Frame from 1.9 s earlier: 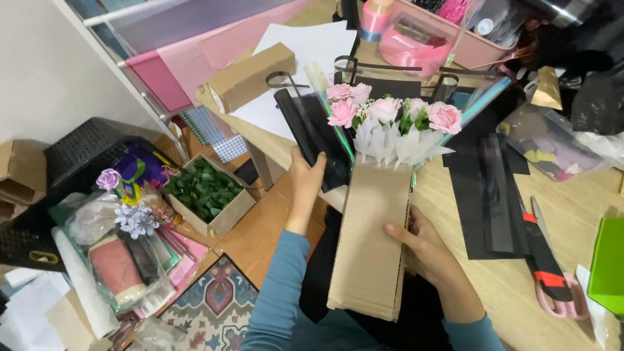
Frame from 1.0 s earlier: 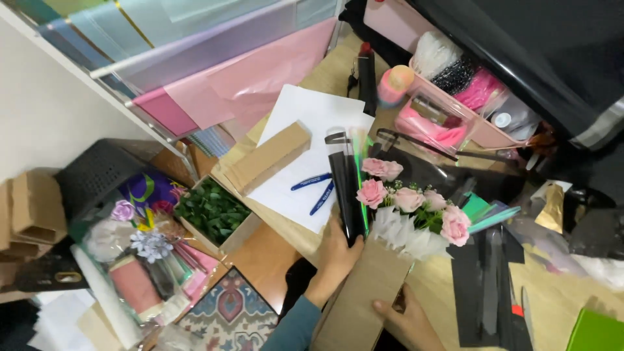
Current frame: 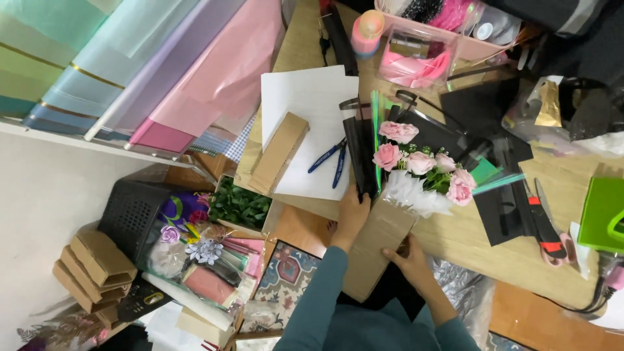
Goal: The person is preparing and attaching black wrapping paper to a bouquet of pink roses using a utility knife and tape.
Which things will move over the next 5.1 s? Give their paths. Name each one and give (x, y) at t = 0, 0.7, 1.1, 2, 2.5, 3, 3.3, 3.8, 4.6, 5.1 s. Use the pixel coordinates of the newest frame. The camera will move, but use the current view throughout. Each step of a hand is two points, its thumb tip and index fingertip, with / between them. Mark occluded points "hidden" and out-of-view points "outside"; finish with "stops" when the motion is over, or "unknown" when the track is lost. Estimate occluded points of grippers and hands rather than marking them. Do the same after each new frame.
pink rose bouquet with cardboard base: (402, 203) (409, 197) (410, 198) (411, 196) (411, 196) (412, 197) (412, 198) stops
folded black wrapping paper: (359, 154) (367, 148) (368, 146) (372, 142) stops
green tape dispenser: (605, 214) (605, 214) (605, 214) (605, 214) (605, 214) (605, 214) (605, 214) (605, 214) (605, 214) (617, 212)
left hand: (365, 193)/(365, 186) (370, 189)/(364, 187) (369, 193)/(364, 193) (384, 195)/(381, 196) (383, 192)/(382, 193) (384, 194)/(382, 193) (384, 194)/(382, 194) (387, 197)/(388, 196) (394, 212)/(390, 197) (395, 211)/(390, 196)
right hand: (384, 248)/(397, 227) (377, 226)/(387, 198) (376, 226)/(385, 199) (379, 228)/(387, 199) (378, 226)/(387, 200) (379, 228)/(387, 200) (380, 229)/(387, 201) (384, 234)/(388, 205) (454, 243)/(456, 227) (610, 237)/outside

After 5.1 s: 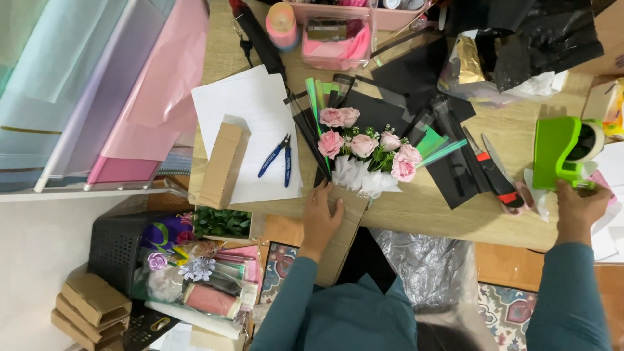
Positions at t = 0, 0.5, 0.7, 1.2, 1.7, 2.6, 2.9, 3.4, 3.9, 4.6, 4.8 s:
green tape dispenser: (564, 152) (536, 139) (538, 138) (539, 139) (536, 140) stops
left hand: (339, 200)/(333, 186) (340, 201)/(333, 185) (341, 200)/(333, 185) (341, 201)/(333, 185) (341, 203)/(332, 188) (336, 204)/(324, 192) (334, 207)/(322, 195) (338, 206)/(320, 196) (339, 206)/(321, 187) (323, 199)/(322, 189) (324, 199)/(324, 187)
right hand: (562, 177)/(588, 184) (529, 163)/(558, 172) (568, 158)/(568, 158) (563, 155)/(583, 152) (543, 179)/(547, 180) (328, 193)/(322, 189) (323, 190)/(319, 187) (325, 186)/(323, 184) (329, 185)/(328, 184) (341, 192)/(338, 189) (345, 194)/(339, 189)

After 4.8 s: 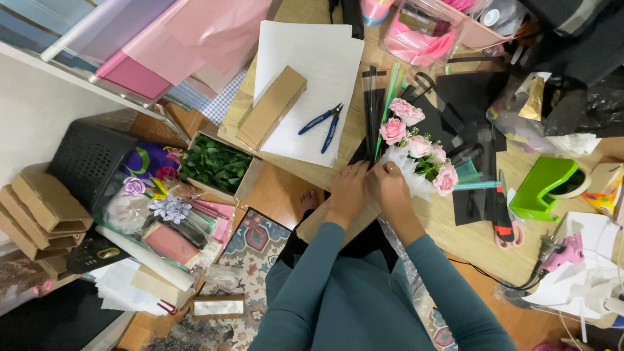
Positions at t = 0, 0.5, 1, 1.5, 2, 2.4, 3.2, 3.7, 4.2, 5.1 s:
pink rose bouquet with cardboard base: (402, 171) (397, 175) (401, 178) (404, 181) (402, 164) (393, 161) (391, 164) (435, 169) (449, 121) (461, 78)
folded black wrapping paper: (371, 117) (374, 119) (378, 121) (382, 114) (351, 104) (327, 110) (321, 116) (395, 112) (510, 132) (453, 173)
left hand: (365, 175)/(369, 164) (365, 175)/(367, 164) (378, 183)/(370, 166) (379, 190)/(362, 160) (380, 191)/(355, 143) (374, 193)/(354, 151) (375, 198)/(354, 164) (413, 198)/(391, 159) (421, 131)/(441, 84) (424, 79)/(451, 87)
right hand: (377, 178)/(373, 173) (390, 219)/(390, 189) (388, 199)/(401, 194) (380, 204)/(392, 188) (385, 195)/(402, 166) (390, 196)/(404, 163) (383, 195)/(397, 161) (410, 198)/(419, 180) (572, 224)/(577, 223) (564, 217)/(571, 224)

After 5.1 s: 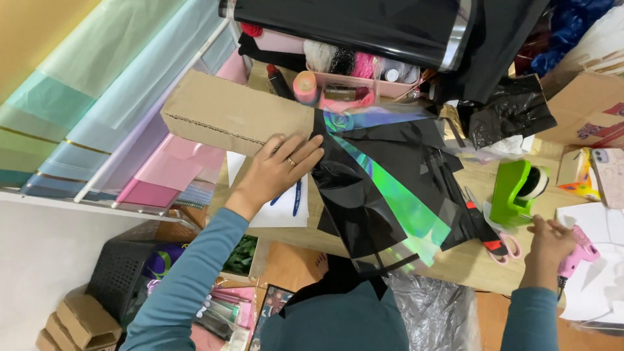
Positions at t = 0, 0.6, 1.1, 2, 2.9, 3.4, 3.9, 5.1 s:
pink rose bouquet with cardboard base: (327, 141) (360, 160) (365, 183) (348, 196) (301, 199) (339, 210) (334, 216) (347, 214)
folded black wrapping paper: (351, 210) (367, 239) (378, 272) (367, 282) (255, 157) (294, 172) (295, 180) (303, 181)
folded black wrapping paper: (458, 213) (458, 213) (458, 213) (458, 213) (458, 213) (442, 204) (426, 202) (399, 219)
left hand: (302, 150)/(321, 150) (320, 175)/(347, 176) (350, 199)/(363, 197) (326, 213)/(350, 218) (273, 223)/(251, 194) (329, 226)/(314, 216) (324, 225)/(310, 221) (339, 225)/(316, 219)
right hand: (537, 216)/(549, 222) (563, 183)/(573, 186) (379, 200)/(382, 199) (359, 210)/(363, 155) (500, 149)/(502, 143) (459, 231)/(478, 222) (441, 234)/(450, 227) (377, 234)/(382, 233)

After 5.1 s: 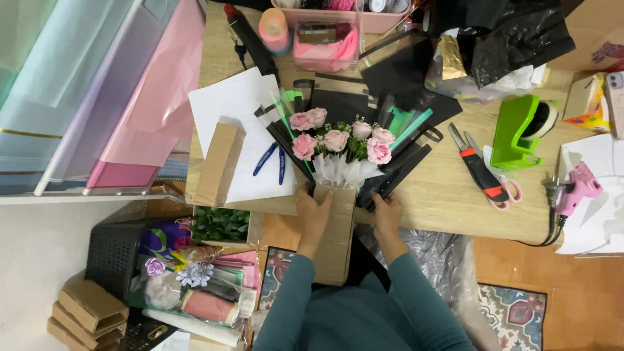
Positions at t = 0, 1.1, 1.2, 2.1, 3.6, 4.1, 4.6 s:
folded black wrapping paper: (395, 174) (397, 163) (398, 163) (394, 153) (396, 153) (401, 158) (399, 149)
left hand: (330, 189)/(304, 184) (362, 195)/(328, 184) (357, 191)/(319, 181) (354, 191)/(309, 183) (356, 199)/(309, 186) (352, 197)/(313, 186) (348, 200)/(311, 189)
right hand: (371, 192)/(377, 191) (365, 187)/(371, 188) (364, 187)/(371, 187) (361, 189)/(368, 194) (358, 190)/(357, 194) (369, 187)/(370, 191) (370, 184)/(372, 188)

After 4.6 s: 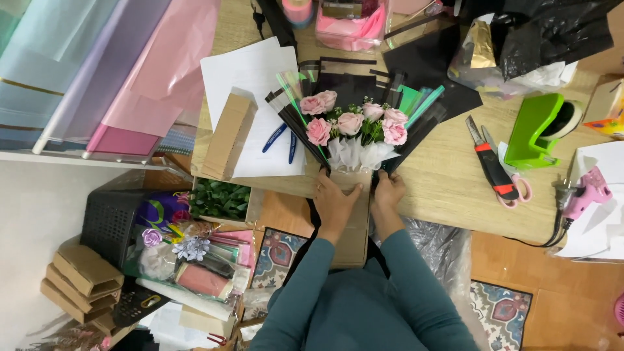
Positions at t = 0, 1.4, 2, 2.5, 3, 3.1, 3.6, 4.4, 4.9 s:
pink rose bouquet with cardboard base: (353, 159) (347, 159) (342, 157) (343, 158) stops
folded black wrapping paper: (414, 137) (412, 132) (404, 150) (403, 157) (401, 152) (402, 152) (400, 146) (402, 153) (402, 158)
left hand: (361, 183)/(323, 169) (360, 185)/(325, 170) (360, 191)/(312, 162) (357, 194)/(311, 162) (357, 197)/(312, 165) (357, 197)/(312, 164) (356, 195)/(311, 164) (356, 188)/(311, 166) (356, 186)/(311, 166)
right hand: (381, 171)/(383, 174) (365, 178)/(371, 177) (360, 176)/(366, 175) (362, 180)/(365, 176) (360, 182)/(365, 182) (361, 180)/(364, 180) (359, 179)/(360, 178) (388, 178)/(395, 170) (443, 146)/(445, 151)

